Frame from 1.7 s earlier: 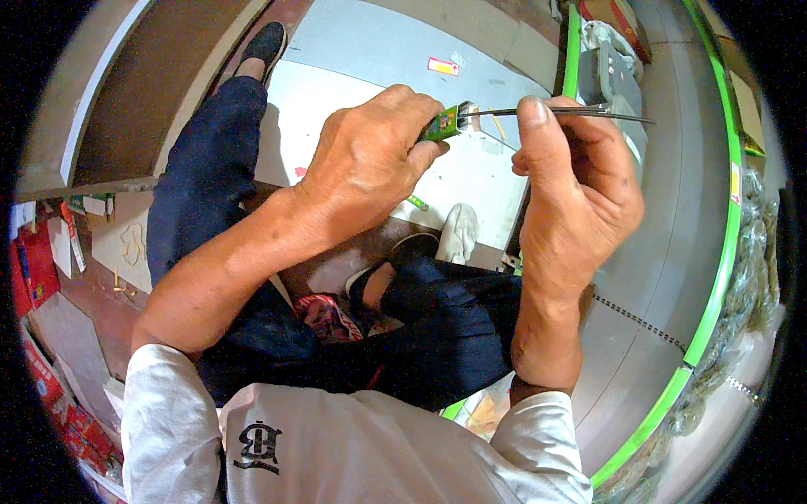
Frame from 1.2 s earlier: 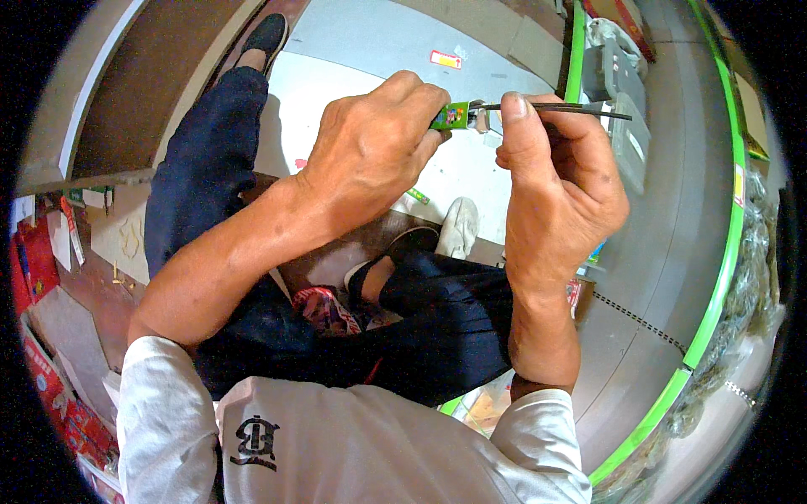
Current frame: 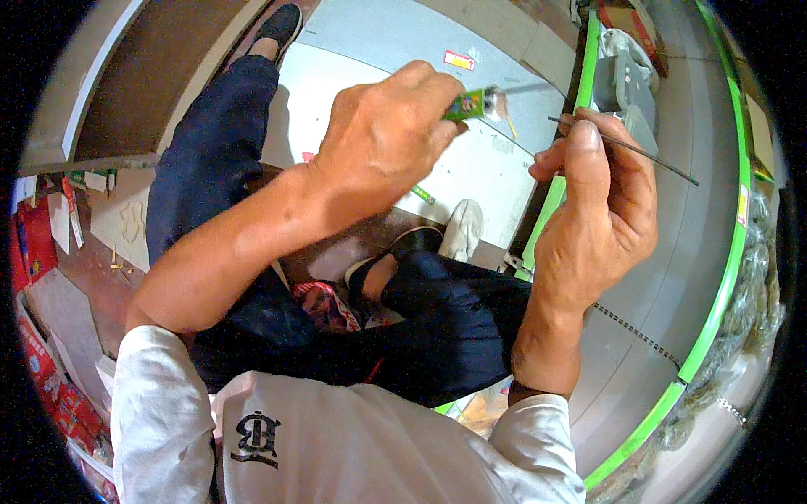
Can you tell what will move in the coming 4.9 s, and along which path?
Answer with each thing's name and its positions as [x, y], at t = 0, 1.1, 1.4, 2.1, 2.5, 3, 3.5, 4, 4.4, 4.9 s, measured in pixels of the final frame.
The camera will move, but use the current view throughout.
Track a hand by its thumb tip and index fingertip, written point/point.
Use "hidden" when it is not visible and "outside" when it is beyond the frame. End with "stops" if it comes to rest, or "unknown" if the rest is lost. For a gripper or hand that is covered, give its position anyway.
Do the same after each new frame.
small green pencil-lead box: [468, 106] [467, 120] [468, 122] [468, 122] [467, 121] [467, 123] [468, 126] [470, 127] [469, 133] [468, 136]
thin dark pencil leads: [624, 145] [558, 129] [561, 131] [560, 124] [552, 122] [554, 134] [561, 139] [572, 141] stops
left hand: [452, 123]/[452, 101] [454, 141]/[452, 115] [452, 143]/[451, 117] [453, 142]/[449, 119] [452, 143]/[448, 119] [445, 140]/[448, 118] [455, 148]/[454, 121] [457, 152]/[465, 118] [456, 156]/[467, 119] [455, 156]/[473, 124]
right hand: [577, 126]/[584, 114] [513, 121]/[513, 108] [506, 121]/[506, 104] [518, 116]/[515, 108] [520, 119]/[518, 106] [527, 120]/[527, 102] [542, 124]/[530, 109] [560, 122]/[532, 108] [556, 118]/[530, 109] [550, 125]/[534, 119]

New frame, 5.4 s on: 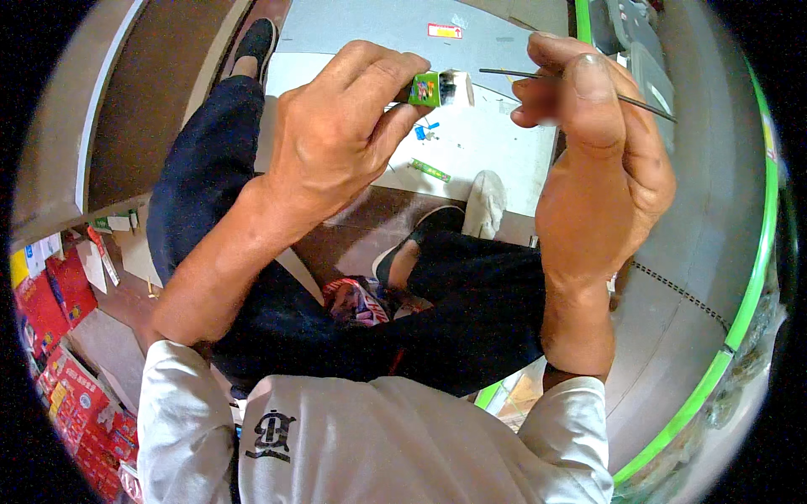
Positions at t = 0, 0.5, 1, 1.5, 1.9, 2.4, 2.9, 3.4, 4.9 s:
small green pencil-lead box: [425, 89] [409, 73] [397, 76] [422, 91] [427, 101] [425, 102] [426, 108] stops
thin dark pencil leads: [580, 84] [561, 70] [581, 56] [566, 60] [557, 68] [535, 95] [520, 90] [511, 97] [482, 107]
left hand: [413, 106]/[422, 67] [415, 99]/[408, 68] [419, 95]/[413, 75] [416, 116]/[415, 83] [428, 128]/[425, 99] [425, 129]/[418, 97] [430, 136]/[428, 99] stops
right hand: [581, 63]/[545, 45] [565, 44]/[529, 38] [608, 53]/[570, 37] [592, 54]/[567, 40] [589, 65]/[569, 50] [549, 100]/[547, 79] [525, 87]/[530, 69] [509, 105]/[519, 77] [469, 111]/[476, 95]

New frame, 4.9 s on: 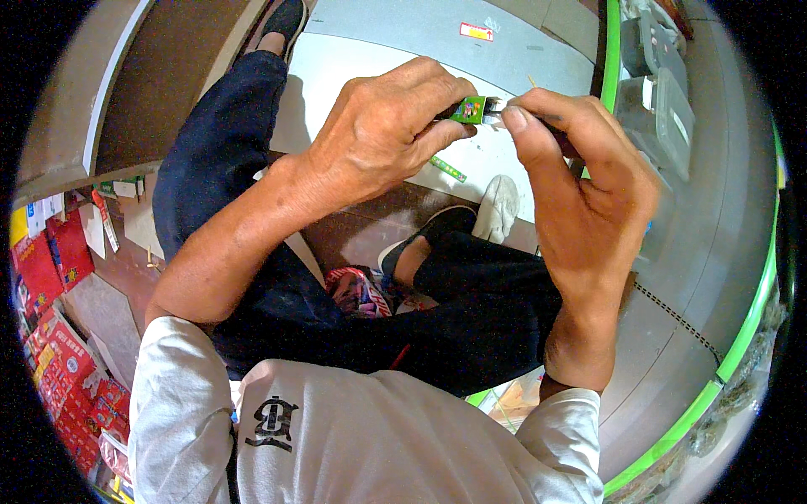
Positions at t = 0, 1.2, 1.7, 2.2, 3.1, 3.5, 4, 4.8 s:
small green pencil-lead box: [468, 110] [457, 89] [466, 106] [468, 105] [454, 95] [390, 33] [325, 38] [320, 41]
left hand: [462, 131]/[468, 98] [456, 117]/[451, 86] [459, 125]/[458, 94] [456, 124]/[460, 93] [448, 124]/[446, 89] [392, 65]/[378, 43] [339, 47]/[325, 32] [337, 56]/[325, 39]
right hand: [513, 116]/[523, 101] [499, 104]/[506, 51] [510, 98]/[502, 90] [516, 98]/[513, 101] [499, 116]/[479, 82] [528, 88]/[525, 83] [428, 122]/[429, 123] [422, 127]/[423, 127]

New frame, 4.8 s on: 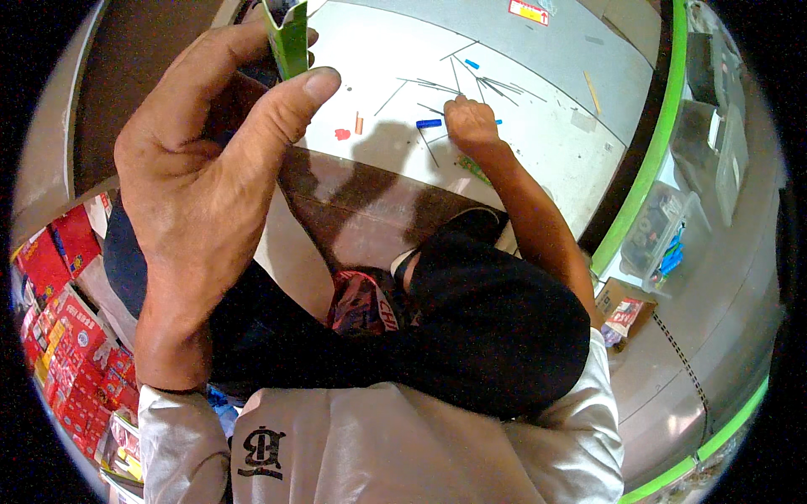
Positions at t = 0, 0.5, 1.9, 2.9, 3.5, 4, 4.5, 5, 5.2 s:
small green pencil-lead box: [289, 44] [308, 47] [340, 64] [400, 56] [529, 53] [521, 106] [518, 114] [521, 133] [522, 138]
pair of thin dark pencil leads: [441, 112] [441, 112] [445, 120] [530, 120] hidden [717, 427] [665, 398] [653, 386] [649, 379]
left hand: [319, 74]/[300, 36] [321, 81]/[301, 49] [350, 101]/[328, 61] [408, 104]/[384, 50] [519, 111]/[497, 48] [502, 136]/[493, 98] [489, 139]/[497, 89] [478, 144]/[503, 104] [477, 145]/[504, 109]
right hand: [453, 117]/[454, 116] [459, 122]/[459, 120] [456, 126]/[456, 126] [529, 135]/[525, 131] unknown

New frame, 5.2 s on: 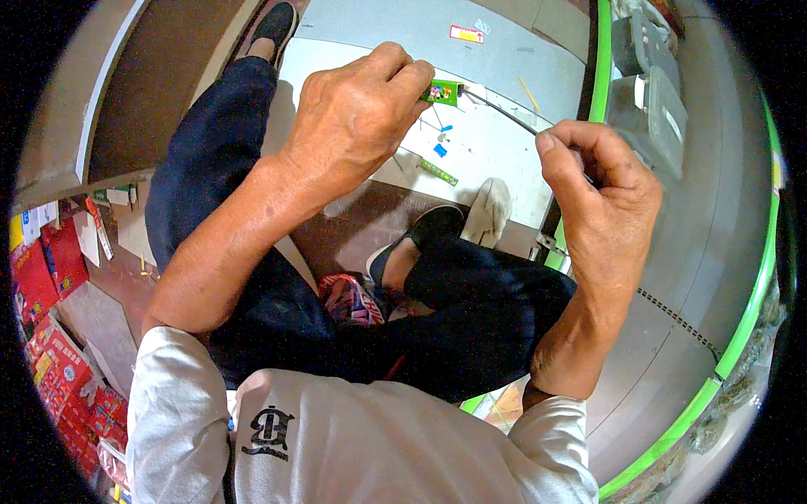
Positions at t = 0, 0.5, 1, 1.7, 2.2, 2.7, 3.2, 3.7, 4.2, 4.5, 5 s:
small green pencil-lead box: [441, 92] [444, 103] [451, 114] [458, 119] [457, 113] [456, 120] [457, 126] [460, 133] [457, 138] [456, 139] [456, 149]
pair of thin dark pencil leads: [520, 122] [523, 129] [522, 129] [530, 129] [530, 130] [533, 138] [552, 143] [532, 146] [534, 148] [531, 153] [517, 164]
left hand: [415, 103]/[426, 75] [419, 114]/[427, 87] [432, 124]/[435, 100] [442, 135]/[446, 107] [437, 131]/[449, 101] [443, 138]/[460, 104] [447, 145]/[466, 114] [444, 155]/[466, 120] [443, 156]/[467, 126] [440, 155]/[467, 124] [428, 157]/[466, 128]
right hand: [546, 143]/[552, 141] [543, 148]/[551, 139] [525, 140]/[535, 126] [525, 126]/[535, 116] [524, 130]/[538, 120] [528, 137]/[542, 128] [541, 141]/[556, 133] [521, 145]/[538, 136] [516, 146]/[528, 132] [521, 151]/[533, 137] [511, 164]/[522, 152]

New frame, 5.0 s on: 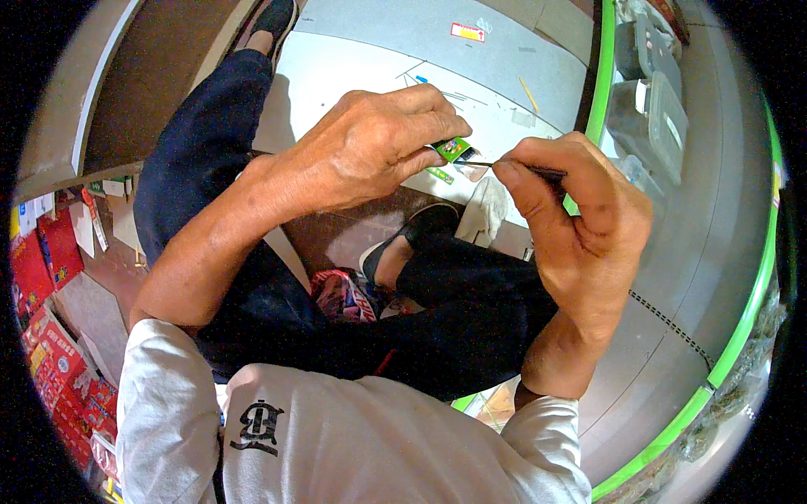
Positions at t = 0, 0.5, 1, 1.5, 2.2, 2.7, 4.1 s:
small green pencil-lead box: [451, 149] [452, 146] [452, 145] [451, 141] [453, 137] [339, 88] [334, 91]
pair of thin dark pencil leads: [513, 168] [519, 163] [537, 151] [516, 158] [575, 146] [615, 159] [624, 160]
left hand: [423, 156]/[462, 128] [425, 160]/[461, 130] [427, 163]/[460, 132] [424, 157]/[454, 127] [433, 154]/[451, 124] [349, 94]/[342, 84] [345, 95]/[336, 92]
right hand: [507, 167]/[518, 156] [512, 167]/[526, 152] [529, 152]/[540, 141] [508, 161]/[521, 149] [581, 138]/[581, 129] [642, 154]/[631, 145] [653, 166]/[623, 174]

